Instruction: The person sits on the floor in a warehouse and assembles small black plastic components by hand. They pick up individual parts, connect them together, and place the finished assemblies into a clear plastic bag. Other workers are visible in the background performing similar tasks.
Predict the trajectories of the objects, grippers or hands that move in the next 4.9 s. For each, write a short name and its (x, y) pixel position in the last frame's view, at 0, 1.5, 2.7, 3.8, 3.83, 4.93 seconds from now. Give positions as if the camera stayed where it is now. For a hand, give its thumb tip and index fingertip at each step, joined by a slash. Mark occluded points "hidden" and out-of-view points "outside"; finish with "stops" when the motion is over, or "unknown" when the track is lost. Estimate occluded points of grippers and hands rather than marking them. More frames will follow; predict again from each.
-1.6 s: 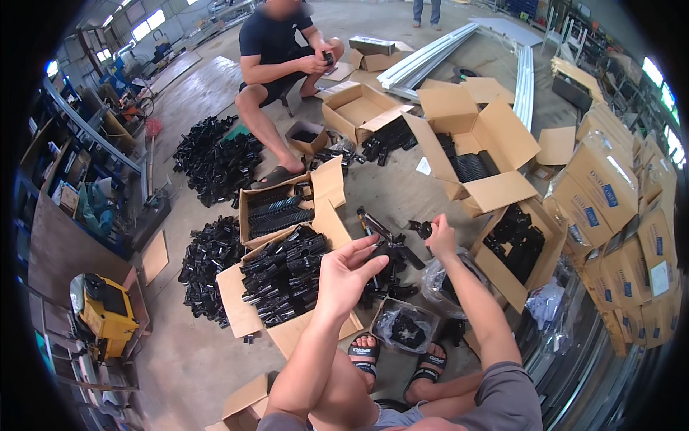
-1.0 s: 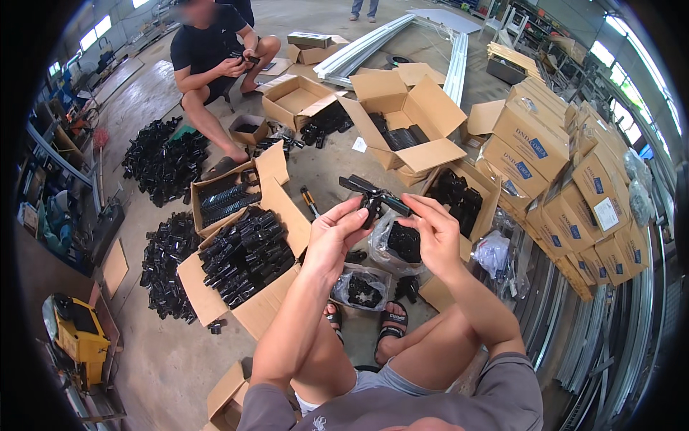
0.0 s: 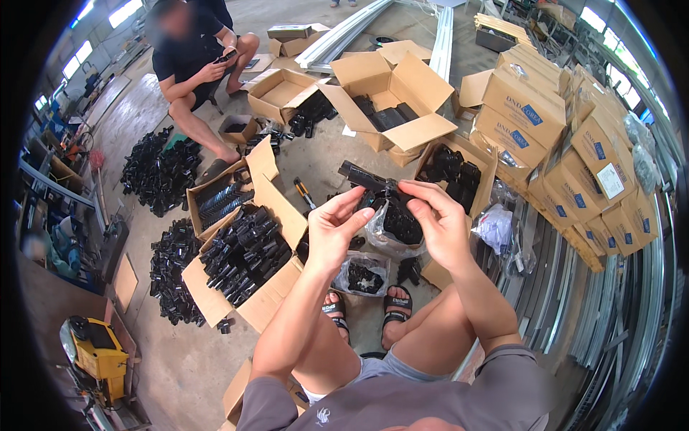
black pipe joint clamp assembly: (372, 185) (386, 221) (388, 224) (358, 215) (353, 212) (358, 207)
left hand: (370, 213)/(363, 188) (380, 228)/(382, 207) (389, 233)/(383, 221) (360, 227)/(350, 209) (358, 226)/(348, 208) (359, 219)/(350, 204)
right hand: (409, 204)/(405, 184) (406, 226)/(399, 199) (400, 226)/(396, 201) (415, 230)/(412, 229) (415, 233)/(412, 232) (396, 195)/(395, 188)

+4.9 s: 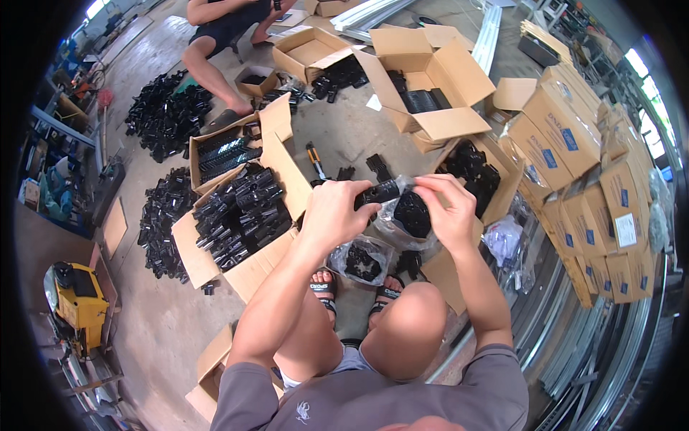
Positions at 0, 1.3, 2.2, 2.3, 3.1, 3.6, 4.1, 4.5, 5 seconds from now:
black pipe joint clamp assembly: (376, 194) (365, 195) (361, 187) (355, 186) (313, 166) (322, 164) (349, 169) (358, 167) (359, 169)
left hand: (375, 208)/(367, 188) (369, 208)/(360, 187) (357, 182)/(348, 177) (347, 177)/(339, 174) (302, 156)/(302, 160) (313, 154)/(314, 153) (342, 172)/(328, 165) (350, 181)/(334, 173) (353, 182)/(336, 174)
right hand: (420, 189)/(420, 181) (381, 192)/(378, 170) (365, 159)/(366, 153) (355, 152)/(358, 148) (354, 268)/(357, 263) (365, 200)/(366, 197) (367, 176)/(367, 168) (368, 181)/(369, 173) (375, 180)/(373, 173)

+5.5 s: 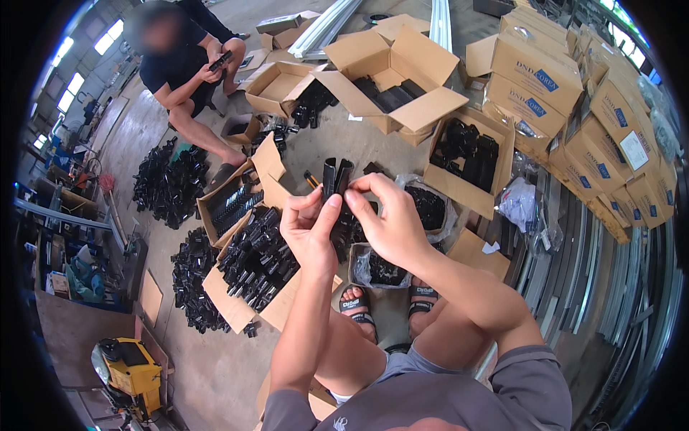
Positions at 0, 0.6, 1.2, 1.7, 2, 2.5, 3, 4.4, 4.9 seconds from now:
black pipe joint clamp assembly: (336, 183) (340, 185) (341, 185) (342, 185) (352, 191) (392, 204) (391, 206) (364, 219) (351, 217)
left hand: (335, 201)/(317, 199) (338, 200)/(322, 200) (339, 199)/(323, 199) (341, 200)/(325, 199) (357, 207)/(341, 203) (354, 199)/(380, 214) (357, 204)/(402, 231) (342, 206)/(347, 217) (334, 200)/(341, 206)
right hand: (352, 195)/(356, 190) (353, 193)/(355, 192) (354, 194)/(355, 188) (356, 196)/(357, 188) (370, 174)/(368, 169) (417, 140)/(401, 167) (422, 142)/(398, 168) (364, 230)/(367, 195) (353, 234)/(358, 211)

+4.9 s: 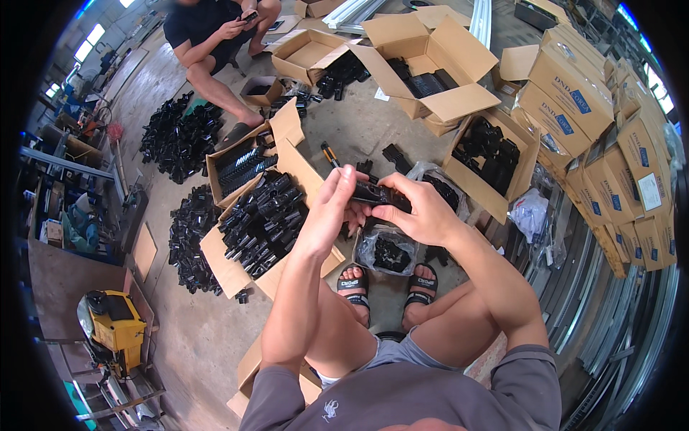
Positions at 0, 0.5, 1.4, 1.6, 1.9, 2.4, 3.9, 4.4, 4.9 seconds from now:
black pipe joint clamp assembly: (376, 195) (375, 180) (369, 183) (371, 184) (370, 188) (341, 178) (348, 190) (365, 194) (367, 183)
left hand: (362, 174)/(366, 182) (377, 184)/(364, 150) (371, 189)/(353, 149) (373, 189)/(357, 149) (369, 190)/(358, 154) (354, 178)/(345, 156) (344, 188)/(339, 158) (366, 190)/(363, 162) (363, 185)/(360, 160)
right hand: (375, 213)/(382, 190) (378, 198)/(382, 174) (385, 199)/(384, 170) (386, 199)/(384, 174) (390, 195)/(386, 171) (443, 203)/(444, 202) (374, 182)/(378, 173) (384, 186)/(388, 186) (379, 185)/(379, 175)

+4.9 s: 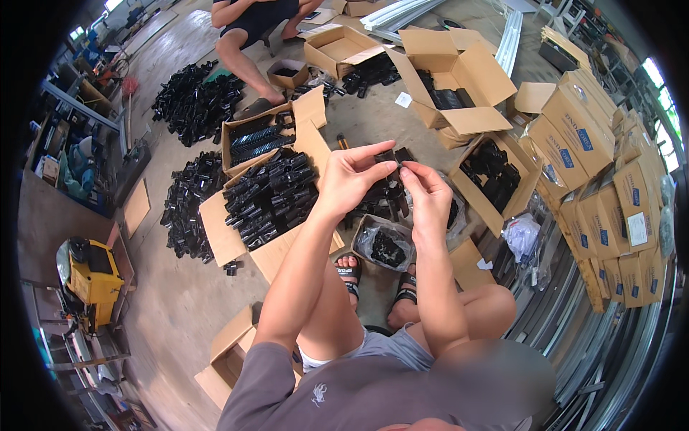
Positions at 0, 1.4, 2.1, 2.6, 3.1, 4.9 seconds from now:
black pipe joint clamp assembly: (394, 167) (387, 165) (397, 191) (382, 183) (378, 182) (399, 186)
left hand: (393, 167)/(393, 144) (389, 164)/(378, 150) (383, 175)/(400, 186) (373, 170)/(391, 176) (367, 173)/(384, 180) (384, 171)/(399, 178)
right hand: (404, 171)/(405, 163) (386, 180)/(390, 171) (408, 186)/(401, 178) (415, 197)/(413, 200) (385, 254)/(385, 255) (419, 182)/(416, 174)

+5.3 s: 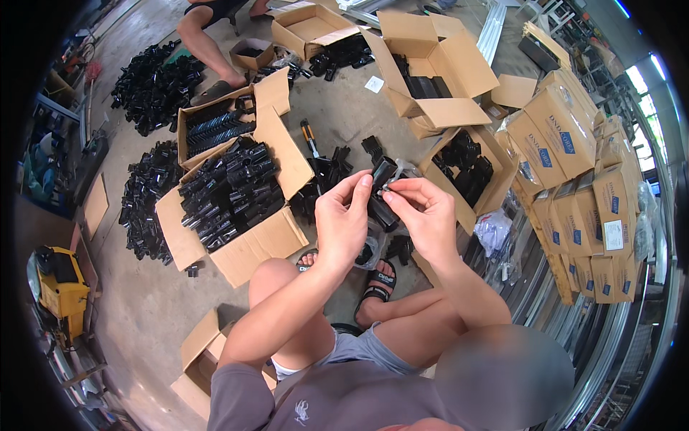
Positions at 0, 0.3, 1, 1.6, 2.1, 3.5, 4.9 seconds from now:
black pipe joint clamp assembly: (381, 192) (382, 188) (382, 181) (379, 176) (381, 175) (378, 176) (375, 193)
left hand: (368, 178)/(370, 174) (373, 183)/(370, 173) (373, 181)/(368, 168) (368, 180)/(364, 166) (367, 180)/(365, 167) (367, 180)/(365, 166) (289, 154)/(291, 146)
right hand: (389, 196)/(392, 188) (391, 195)/(395, 188) (391, 191)/(398, 184) (389, 191)/(395, 188) (389, 188)/(399, 185) (384, 190)/(393, 183) (387, 180)/(396, 177)

